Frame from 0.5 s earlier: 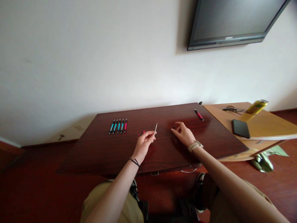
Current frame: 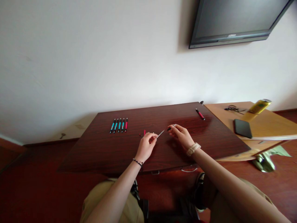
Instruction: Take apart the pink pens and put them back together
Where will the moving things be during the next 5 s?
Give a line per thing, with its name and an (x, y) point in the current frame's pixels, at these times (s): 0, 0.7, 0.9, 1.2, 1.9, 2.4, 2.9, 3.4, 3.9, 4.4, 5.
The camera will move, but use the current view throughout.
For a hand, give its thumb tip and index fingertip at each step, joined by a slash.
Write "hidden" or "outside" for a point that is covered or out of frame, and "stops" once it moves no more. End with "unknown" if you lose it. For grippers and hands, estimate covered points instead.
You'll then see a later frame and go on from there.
thin white ink refill: (160, 135) (160, 137) (162, 136) (164, 136) (164, 137) (172, 137) hidden hidden hidden hidden hidden
black pen grip with silver tip: (169, 129) (163, 135) (166, 132) (169, 129) (170, 128) (170, 128) (171, 127) (168, 129) stops
left hand: (156, 139)/(158, 138) (160, 140)/(162, 137) (161, 139)/(160, 136) (161, 140)/(160, 138) (162, 140)/(162, 143) (165, 145)/(164, 146) (165, 146)/(165, 147) (163, 144)/(164, 147) (145, 133)/(148, 131) (149, 133)/(150, 131) (150, 130)/(150, 131)
right hand: (172, 127)/(168, 129) (165, 133)/(163, 135) (163, 137)/(161, 136) (165, 133)/(164, 131) (166, 132)/(165, 132) (169, 132)/(169, 128) (173, 130)/(171, 125) (170, 131)/(170, 125) (170, 133)/(167, 130) (164, 135)/(161, 131) (158, 137)/(151, 137)

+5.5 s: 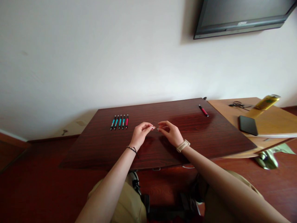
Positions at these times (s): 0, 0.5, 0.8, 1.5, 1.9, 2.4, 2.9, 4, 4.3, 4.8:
pink pen barrel: hidden hidden hidden hidden (145, 132) (157, 131) (158, 132) (155, 123) (156, 123) (142, 117)
small white pen clicker piece: (154, 128) (156, 128) (156, 129) (159, 129) (161, 127) (162, 127) hidden hidden hidden hidden
left hand: (152, 127)/(152, 127) (155, 128)/(154, 128) (156, 128)/(155, 128) (153, 132)/(152, 131) (146, 137)/(144, 138) (150, 136)/(150, 138) (153, 135)/(153, 137) (154, 129)/(155, 131) (155, 130)/(156, 131) (144, 124)/(143, 123)
right hand: (160, 130)/(159, 125) (159, 131)/(161, 124) (159, 131)/(160, 124) (161, 129)/(163, 123) (163, 128)/(165, 123) (165, 127)/(166, 122) (165, 128)/(164, 123) (174, 123)/(171, 116) (170, 130)/(167, 127) (173, 124)/(172, 119)

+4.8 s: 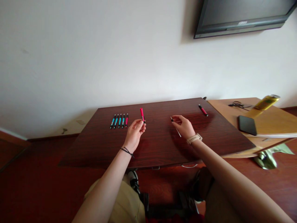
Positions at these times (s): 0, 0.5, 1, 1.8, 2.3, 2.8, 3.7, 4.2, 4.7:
pink pen barrel: (142, 115) (150, 120) (156, 122) (161, 126) (161, 126) (162, 125) (159, 125) stops
thin white ink refill: (178, 132) (172, 126) (168, 127) (169, 119) (169, 120) hidden hidden hidden hidden
black pen grip with silver tip: (172, 120) (173, 117) (171, 121) (176, 114) (174, 116) (170, 119) (168, 123) stops
left hand: (143, 123)/(143, 122) (149, 126)/(149, 127) (154, 129)/(153, 129) (156, 131)/(156, 132) (157, 131)/(156, 131) (157, 130)/(156, 131) (151, 127)/(151, 128) (153, 128)/(150, 128) (151, 126)/(151, 126)
right hand: (173, 123)/(172, 118) (173, 120)/(173, 116) (169, 124)/(170, 122) (176, 116)/(177, 114) (174, 118)/(174, 116) (170, 121)/(170, 119) (167, 125)/(167, 122) (166, 125)/(166, 127) (166, 125)/(166, 123)

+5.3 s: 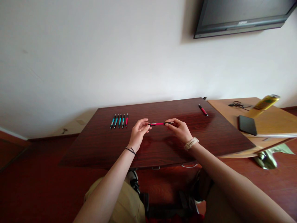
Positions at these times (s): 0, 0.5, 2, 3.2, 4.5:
pink pen barrel: (157, 124) (157, 124) (157, 124) (166, 128) (161, 124)
left hand: (150, 126)/(148, 121) (150, 126)/(148, 123) (150, 125)/(149, 124) (141, 131)/(143, 130) (150, 130)/(149, 129)
right hand: (166, 125)/(166, 123) (166, 125)/(166, 123) (165, 125)/(166, 123) (168, 123)/(167, 122) (172, 119)/(171, 119)

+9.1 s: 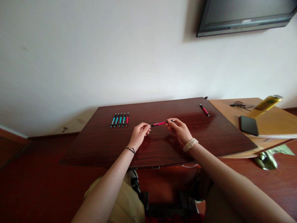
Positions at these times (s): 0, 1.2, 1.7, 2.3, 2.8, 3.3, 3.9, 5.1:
pink pen barrel: (160, 123) (159, 123) (158, 122) (158, 122) (160, 120) (160, 120) (162, 119) (160, 132)
black pen grip with silver tip: (170, 121) (170, 121) (169, 120) (169, 120) (171, 118) (171, 120) (173, 118) (162, 121)
small black pen end cap: (151, 126) (150, 126) (150, 124) (150, 123) (152, 121) (152, 121) (153, 120) (159, 143)
left hand: (150, 126)/(150, 129) (149, 125)/(149, 127) (148, 124)/(147, 124) (148, 124)/(148, 124) (148, 124)/(150, 121) (149, 125)/(151, 121) (147, 124)/(148, 121) (161, 135)/(162, 134)
right hand: (169, 121)/(168, 121) (169, 123)/(168, 121) (169, 122)/(167, 119) (169, 122)/(166, 119) (170, 121)/(168, 118) (170, 121)/(168, 119) (172, 120)/(171, 118) (163, 127)/(160, 124)

